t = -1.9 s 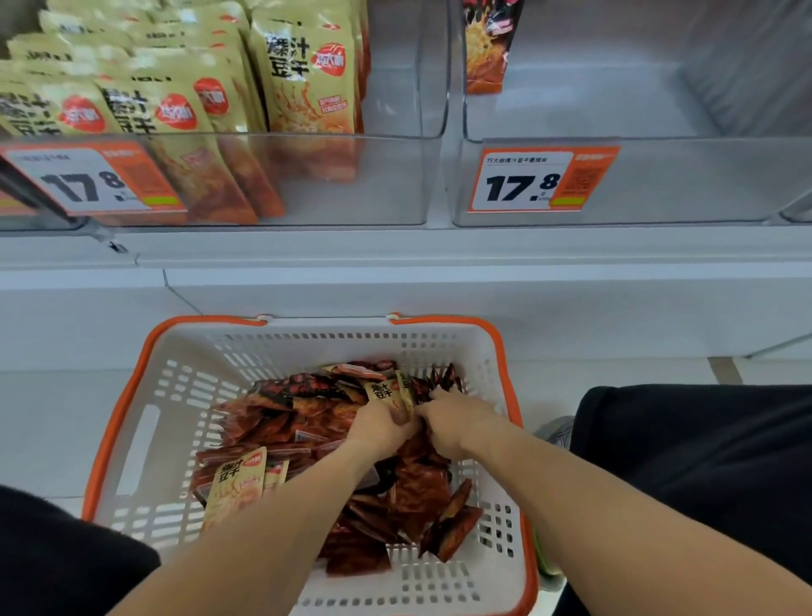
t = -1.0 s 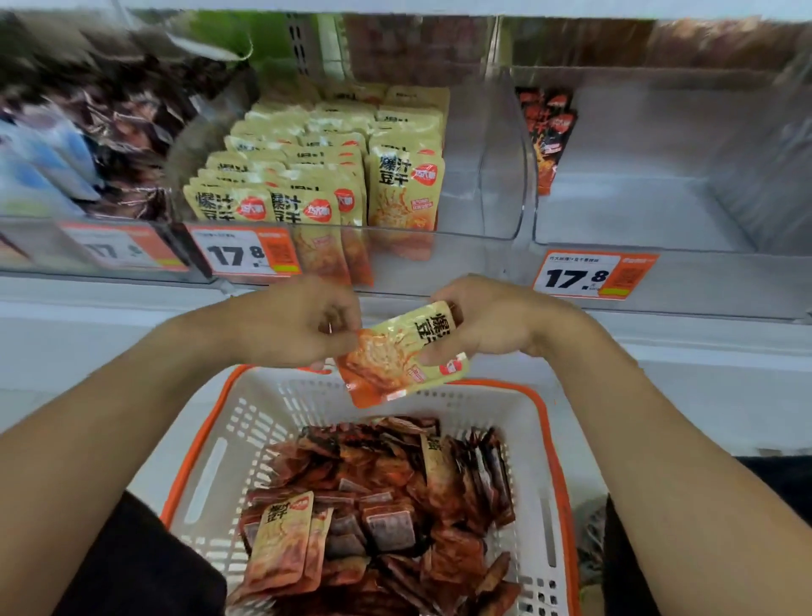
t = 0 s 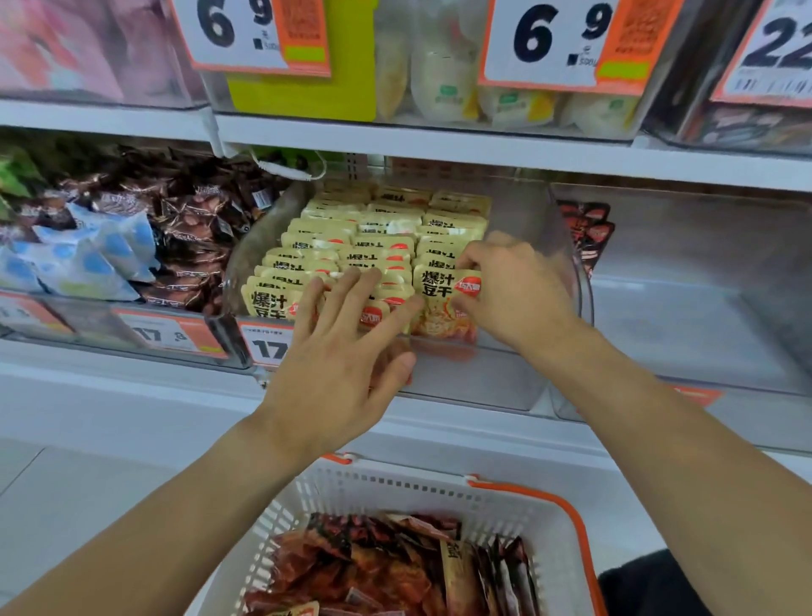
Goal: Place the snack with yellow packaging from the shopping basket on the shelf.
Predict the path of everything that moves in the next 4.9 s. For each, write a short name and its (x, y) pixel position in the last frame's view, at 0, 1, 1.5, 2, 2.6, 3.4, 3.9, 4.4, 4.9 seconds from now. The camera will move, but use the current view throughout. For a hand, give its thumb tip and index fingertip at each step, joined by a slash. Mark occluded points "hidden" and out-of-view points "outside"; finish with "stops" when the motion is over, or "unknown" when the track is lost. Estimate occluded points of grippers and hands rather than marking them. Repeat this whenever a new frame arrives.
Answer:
yellow snack packet: (459, 574) (459, 574) (459, 574) (459, 609) (415, 465) (451, 304) stops
yellow snack packet: (298, 610) (298, 610) (298, 610) (298, 610) (298, 610) (298, 610) (298, 610) (298, 610) outside
left hand: (408, 349)/(412, 299) (458, 502)/(452, 501) (452, 588)/(431, 587) (440, 614)/outside (383, 485)/(387, 471) (394, 348)/(390, 280) (384, 352)/(391, 281) (312, 440)/(318, 431) outside
right hand: (450, 296)/(456, 263) (505, 530)/(501, 528) outside/(497, 581) (526, 614)/(517, 598) (444, 468)/(447, 416) (456, 304)/(456, 267) (450, 299)/(456, 254) (383, 530)/(378, 519) outside

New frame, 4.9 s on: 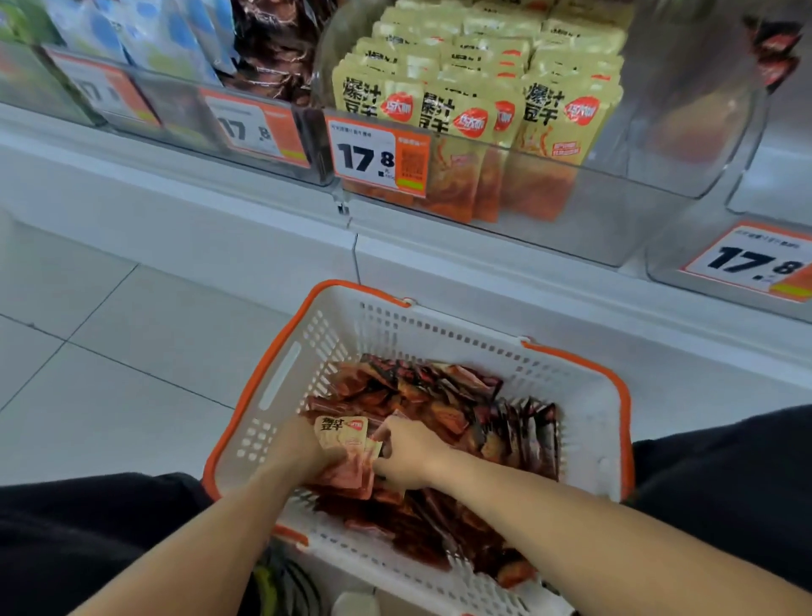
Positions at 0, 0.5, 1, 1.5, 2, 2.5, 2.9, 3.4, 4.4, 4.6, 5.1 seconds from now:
yellow snack packet: (340, 448) (335, 346) (515, 192) (584, 105) (548, 148) (574, 127) (574, 127) (574, 127) (574, 127) (574, 127) hidden
yellow snack packet: (369, 467) (369, 467) (369, 467) (369, 467) (369, 467) (369, 467) (354, 459) (360, 457) (587, 139) (668, 51) (555, 152)
left hand: (345, 456)/(324, 448) (335, 342)/(327, 322) (492, 193)/(500, 176) (450, 191)/(469, 85) (451, 191)/(469, 84) (423, 287)/(419, 237) (359, 445)/(326, 426) (365, 477)/(339, 459) (547, 177)/(534, 139) (501, 150)/(502, 49) (474, 199)/(486, 88)
right hand: (371, 456)/(378, 436) (368, 368)/(375, 365) (518, 186)/(515, 149) (596, 100)/(614, 54) (547, 148)/(584, 89) (536, 163)/(535, 154) (445, 422)/(445, 416) (425, 446)/(430, 439) (605, 143)/(611, 99) (672, 60)/outside (545, 147)/(566, 94)

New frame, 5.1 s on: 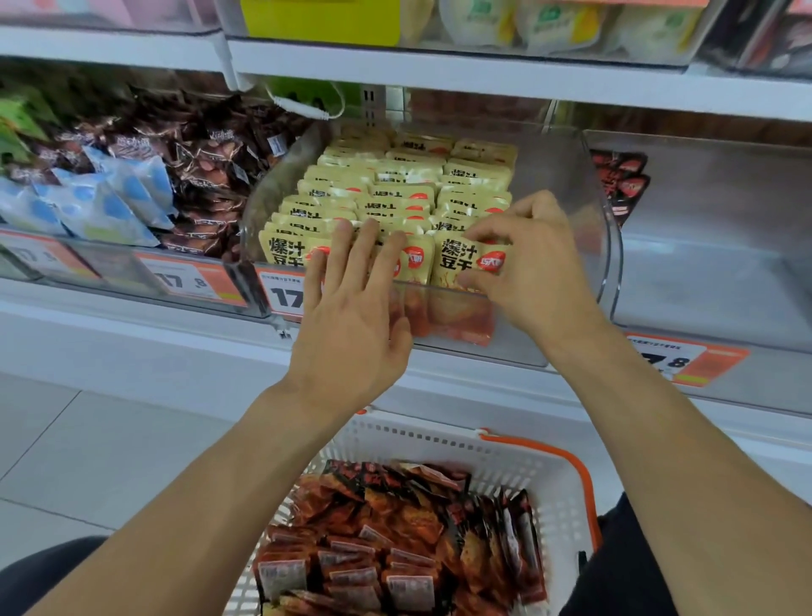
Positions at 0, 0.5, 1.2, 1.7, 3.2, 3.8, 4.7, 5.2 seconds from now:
yellow snack packet: (467, 277) (462, 302) (462, 302) (462, 302) (462, 302) (462, 302) hidden hidden
yellow snack packet: hidden hidden hidden outside (423, 408) (503, 247) (475, 311) (475, 311)
left hand: (401, 327)/(395, 237) (362, 318)/(366, 279) (313, 584)/(297, 585) outside (404, 391)/(410, 382) (400, 306)/(407, 233) (344, 406)/(356, 401) (390, 553)/(372, 539)
right hand: (456, 276)/(465, 232) (431, 268)/(421, 256) outside/(334, 600) outside (432, 392)/(437, 373) (516, 226)/(523, 197) (400, 346)/(388, 331) (415, 573)/(402, 520)

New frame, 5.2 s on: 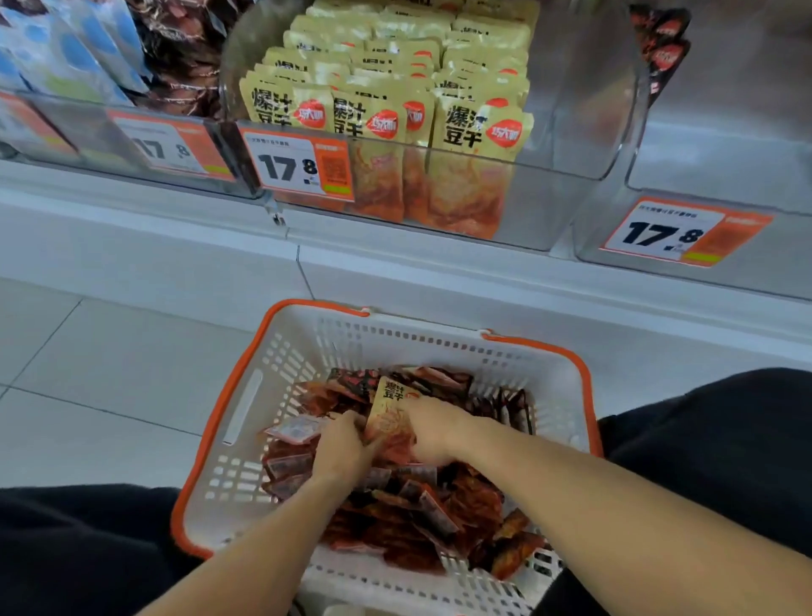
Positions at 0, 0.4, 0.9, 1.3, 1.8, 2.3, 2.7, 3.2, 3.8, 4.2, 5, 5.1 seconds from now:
yellow snack packet: (391, 417) (383, 408) (385, 256) (532, 38) (474, 166) (482, 156) (482, 156) (482, 156) (482, 156) (482, 156) hidden hidden
yellow snack packet: (299, 428) (299, 428) (299, 428) (299, 428) (299, 428) (299, 428) (313, 424) (328, 399) (365, 227) (493, 89) (464, 164) (465, 166)
left hand: (386, 436)/(369, 424) (357, 409)/(360, 405) (364, 266)/(351, 274) (372, 151)/(376, 94) (387, 197)/(392, 97) (354, 192)/(361, 181) (316, 395)/(294, 403) (306, 402)/(291, 416) (357, 255)/(363, 252) (452, 137)/(438, 82) (406, 186)/(401, 95) (405, 185)/(402, 96)
right hand: (409, 450)/(398, 409) (402, 398)/(403, 364) (395, 233)/(410, 202) outside (478, 121)/(482, 91) (413, 159)/(410, 146) (353, 419)/(362, 413) (362, 415)/(367, 399) (370, 219)/(391, 183) (484, 83)/(516, 22) (471, 128)/(457, 91) (472, 128)/(458, 82)

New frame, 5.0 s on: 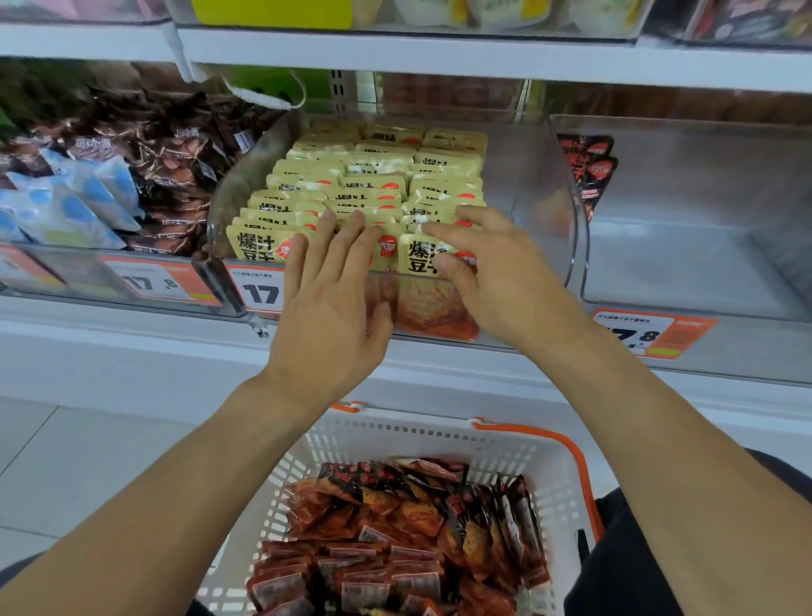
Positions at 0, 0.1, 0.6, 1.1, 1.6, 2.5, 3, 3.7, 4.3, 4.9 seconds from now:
yellow snack packet: (435, 277) (437, 279) (434, 298) (434, 298) (434, 298) (434, 298) (434, 298) (434, 298) (434, 298) hidden
yellow snack packet: hidden hidden hidden hidden outside (360, 569) (350, 514) (394, 373) (442, 229) (432, 282)
red and black snack packet with white label: hidden hidden hidden hidden hidden (380, 566) (462, 536) stops
left hand: (383, 307)/(373, 231) (382, 307)/(373, 231) (351, 318)/(351, 247) (353, 591)/(352, 586) outside (338, 492)/(329, 537) (335, 470)/(338, 468) (392, 352)/(398, 334) (365, 308)/(369, 232) (368, 309)/(368, 232)
right hand: (438, 253)/(423, 222) (439, 254)/(422, 216) (413, 273)/(421, 210) (389, 600)/(387, 566) outside (377, 535)/(354, 527) (358, 534)/(349, 467) (406, 358)/(414, 341) (461, 224)/(443, 180) (428, 248)/(426, 236)

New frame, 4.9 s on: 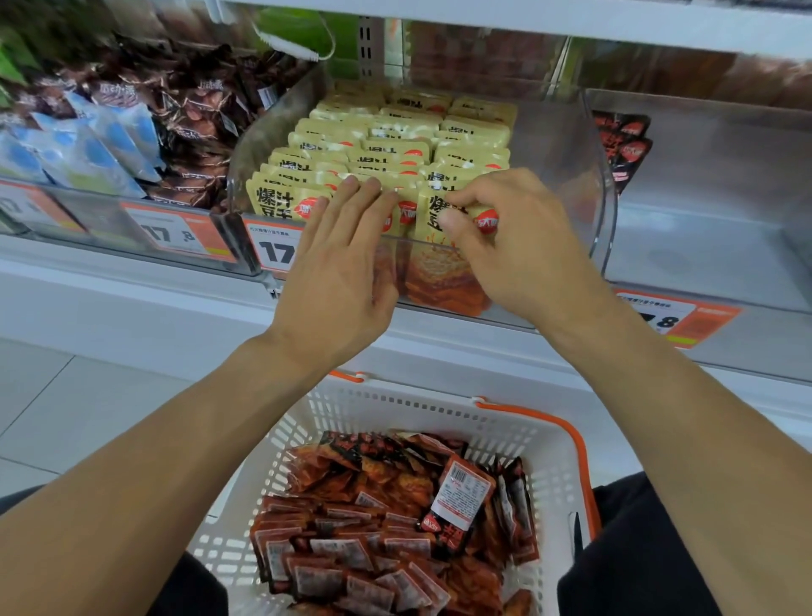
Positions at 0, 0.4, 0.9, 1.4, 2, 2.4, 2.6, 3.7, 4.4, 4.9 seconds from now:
yellow snack packet: (450, 248) (450, 253) (460, 263) stops
yellow snack packet: hidden hidden hidden (405, 441) (379, 438) (419, 363) (430, 346) (491, 187) (447, 199) (491, 151)
left hand: (382, 274)/(388, 195) (385, 277)/(390, 198) (361, 290)/(374, 251) (362, 490)/(360, 500) (363, 436)/(364, 422) (418, 342)/(403, 308) (459, 395)/(452, 343) (400, 295)/(391, 211) (377, 277)/(364, 199) (383, 276)/(372, 200)
right hand: (448, 214)/(447, 203) (438, 226)/(450, 227) (425, 319)/(425, 315) (434, 454)/(413, 459) (398, 445)/(404, 404) (432, 356)/(439, 342) (424, 347)/(440, 312) (502, 185)/(520, 141) (451, 176)/(456, 135) (504, 143)/(509, 117)

